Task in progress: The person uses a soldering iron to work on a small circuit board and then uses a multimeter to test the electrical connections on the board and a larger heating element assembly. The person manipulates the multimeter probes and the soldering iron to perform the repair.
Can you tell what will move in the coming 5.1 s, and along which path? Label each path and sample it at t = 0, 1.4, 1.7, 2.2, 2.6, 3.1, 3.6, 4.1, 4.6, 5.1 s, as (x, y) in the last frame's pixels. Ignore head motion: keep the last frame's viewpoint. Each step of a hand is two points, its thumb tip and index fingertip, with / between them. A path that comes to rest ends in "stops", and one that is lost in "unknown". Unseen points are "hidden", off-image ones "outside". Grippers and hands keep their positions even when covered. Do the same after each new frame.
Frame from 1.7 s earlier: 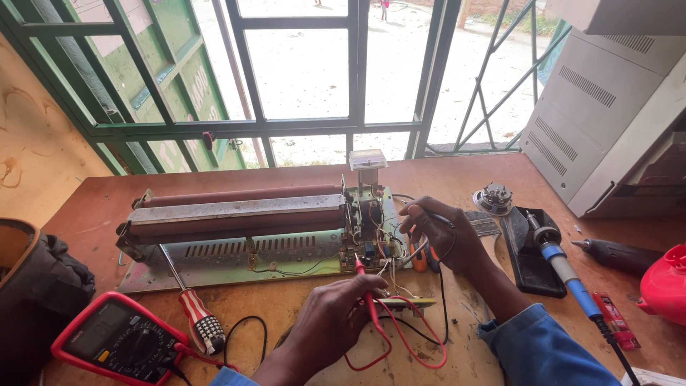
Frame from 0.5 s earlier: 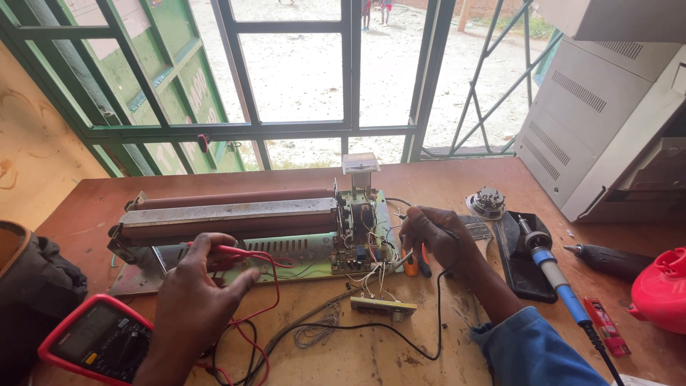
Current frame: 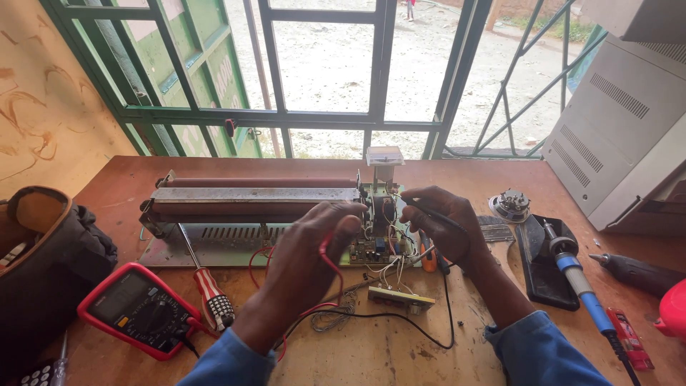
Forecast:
red multimeter probe: (332, 233) (365, 232) (362, 231) (360, 230) (365, 232) (366, 234) (370, 232) (369, 232) (378, 218) (377, 210)
black multimeter probe: (431, 212) (415, 215) (414, 216) (414, 214) (409, 219) (413, 216) (409, 210) (402, 210) stops
left hand: (349, 217)/(363, 210) (372, 231)/(371, 229) (370, 231)/(370, 229) (370, 231)/(370, 228) (370, 234)/(372, 230) (369, 235)/(370, 233) (372, 235)/(370, 237) (377, 236)/(373, 236) (381, 230)/(376, 230) (389, 224)/(377, 220)
right hand: (403, 207)/(403, 194) (393, 221)/(392, 225) (394, 220)/(395, 225) (398, 218)/(398, 227) (392, 223)/(393, 230) (393, 220)/(395, 229) (392, 218)/(398, 222) (386, 221)/(396, 229) (389, 220)/(396, 233) (391, 212)/(394, 232)

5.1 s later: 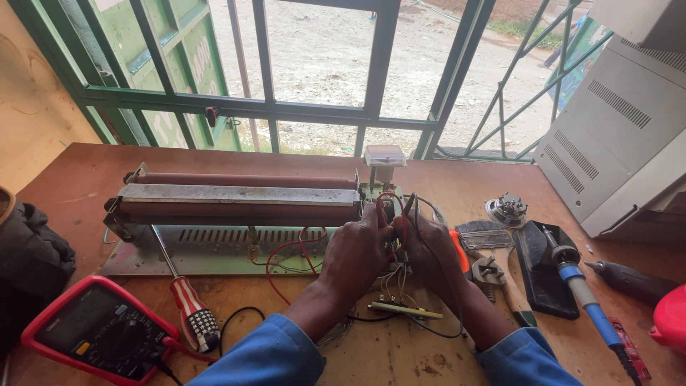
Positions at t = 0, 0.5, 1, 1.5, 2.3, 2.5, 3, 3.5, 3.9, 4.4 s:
red multimeter probe: (382, 212) (380, 215) (386, 227) (378, 234) (365, 225) (368, 229) (373, 228) (383, 229) (386, 229) (391, 221)
black multimeter probe: (406, 210) (409, 210) (441, 201) (428, 222) (436, 215) (423, 226) (442, 215) (430, 221) (431, 220) (418, 211)
left hand: (394, 228)/(381, 224) (391, 232)/(381, 225) (391, 237)/(384, 234) (382, 238)/(382, 232) (381, 232)/(375, 229) (386, 233)/(384, 225) (386, 234)/(383, 231) (393, 236)/(389, 233) (392, 235)/(389, 232) (397, 233)/(387, 229)
right hand: (397, 216)/(397, 236) (397, 217)/(400, 239) (426, 201)/(420, 208) (409, 221)/(402, 231) (417, 220)/(417, 230) (399, 230)/(392, 236) (423, 218)/(416, 227) (411, 225)/(412, 233) (409, 225)/(411, 235) (400, 220)/(403, 224)

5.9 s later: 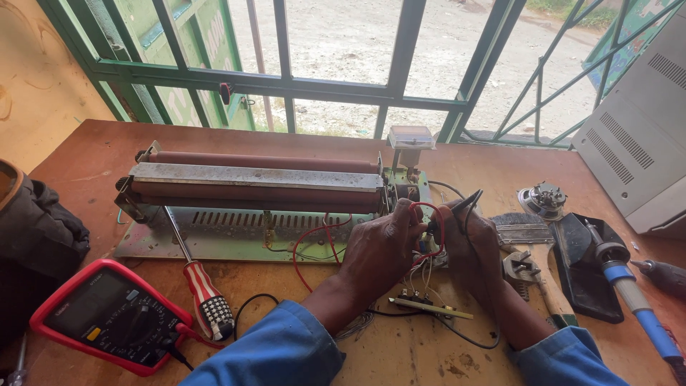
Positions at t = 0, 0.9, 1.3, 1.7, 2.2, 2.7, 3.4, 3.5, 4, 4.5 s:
red multimeter probe: (415, 214) (410, 218) (414, 218) (415, 215) (422, 252) (329, 334) (327, 329) (326, 328) (380, 352) (380, 352)
black multimeter probe: (459, 208) (456, 205) (454, 205) (456, 200) (495, 186) (492, 193) (456, 150) (451, 153) (446, 153) (455, 152)
left hand: (423, 226)/(414, 223) (420, 225)/(412, 222) (423, 226)/(413, 223) (423, 224)/(416, 222) (436, 244)/(433, 243) (349, 328)/(349, 320) (343, 325)/(337, 320) (338, 323)/(335, 315) (325, 329)/(341, 283) (294, 225)/(307, 172)
right hand: (445, 207)/(433, 223) (434, 207)/(432, 213) (432, 208)/(430, 215) (434, 202)/(432, 213) (482, 177)/(471, 167) (479, 183)/(464, 173) (416, 150)/(416, 128) (415, 160)/(417, 134) (413, 159)/(417, 130) (416, 165)/(426, 131)

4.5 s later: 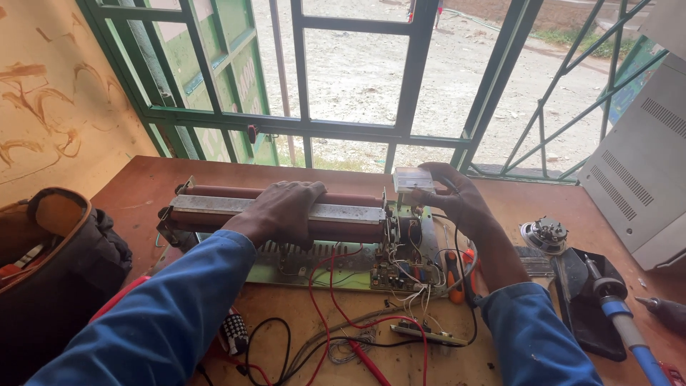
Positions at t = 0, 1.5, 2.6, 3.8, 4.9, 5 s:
black multimeter probe: (451, 187) (473, 201) (473, 200) (468, 190) stops
left hand: (306, 249)/(319, 202) (320, 249)/(312, 199) (320, 245)/(312, 200) (319, 231)/(312, 205) (312, 232)/(313, 206) (308, 231)/(314, 206)
right hand: (415, 198)/(425, 167) (428, 226)/(445, 177) (435, 228)/(446, 177) (439, 230)/(449, 189) stops

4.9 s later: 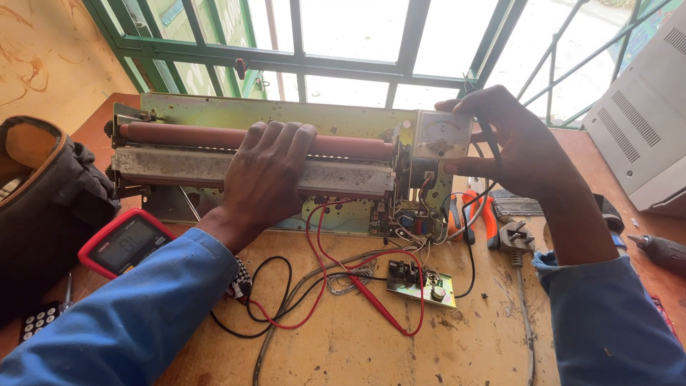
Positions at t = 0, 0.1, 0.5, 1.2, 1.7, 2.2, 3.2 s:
black multimeter probe: (483, 123) (483, 122) (482, 124) (480, 119) (466, 147) (443, 167) hidden
heating roller assembly: (277, 165) (277, 165) (276, 165) (280, 165) (289, 172) (296, 170) (266, 162)
stars-and-stripes screwdriver: (238, 278) (238, 278) (238, 278) (238, 278) (238, 278) (238, 278) (249, 241)
left hand: (308, 170)/(310, 140) (304, 168)/(310, 139) (316, 169)/(308, 138) (301, 182)/(309, 138) (303, 183)/(312, 145) (300, 168)/(319, 114) (221, 251)/(263, 250)
right hand: (445, 167)/(458, 122) (446, 167)/(459, 121) (444, 166)/(455, 121) (439, 146)/(453, 99) (446, 155)/(439, 135) (452, 186)/(430, 181) (310, 162)/(312, 171)

